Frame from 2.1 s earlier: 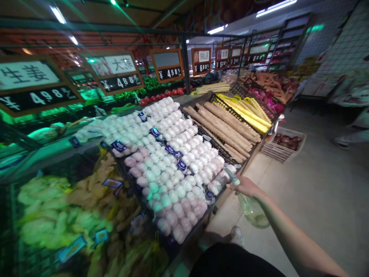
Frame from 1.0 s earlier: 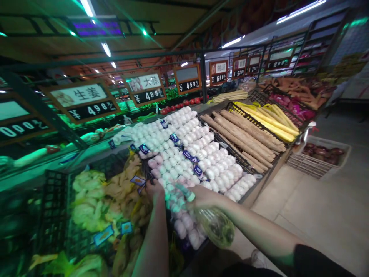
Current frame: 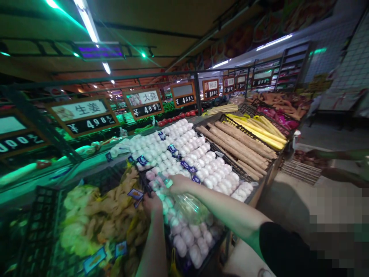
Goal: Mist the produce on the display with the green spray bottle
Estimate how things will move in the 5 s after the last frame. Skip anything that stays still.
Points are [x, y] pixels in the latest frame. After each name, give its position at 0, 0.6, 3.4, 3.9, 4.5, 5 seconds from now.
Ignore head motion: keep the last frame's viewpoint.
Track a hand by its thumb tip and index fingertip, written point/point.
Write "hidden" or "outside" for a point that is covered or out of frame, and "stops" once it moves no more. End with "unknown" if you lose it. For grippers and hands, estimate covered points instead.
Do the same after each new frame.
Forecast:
green spray bottle: [186, 202] [190, 176] [289, 227] [295, 205] [303, 177] [296, 186]
right hand: [162, 194]/[167, 184] [169, 168]/[174, 162] [262, 205]/[260, 202] [276, 203]/[273, 197] [283, 162]/[278, 160] [275, 180]/[271, 177]

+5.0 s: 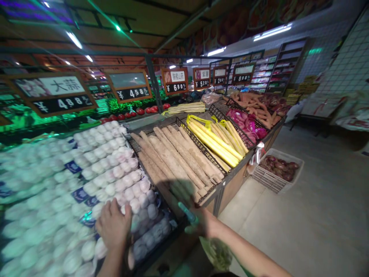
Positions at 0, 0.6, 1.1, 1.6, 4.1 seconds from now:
green spray bottle: [211, 245] [210, 222] [225, 192] [186, 202] [176, 154]
left hand: [127, 204]/[114, 199] [130, 193]/[117, 197] [148, 183]/[138, 182] stops
right hand: [188, 233]/[191, 222] [188, 216]/[191, 202] [207, 170]/[211, 172] [165, 204]/[166, 192] [149, 143]/[152, 143]

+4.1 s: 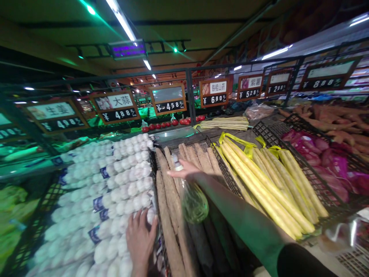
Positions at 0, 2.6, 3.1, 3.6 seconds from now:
green spray bottle: [191, 195] outside outside [361, 227]
left hand: [154, 217]/[147, 210] outside unknown

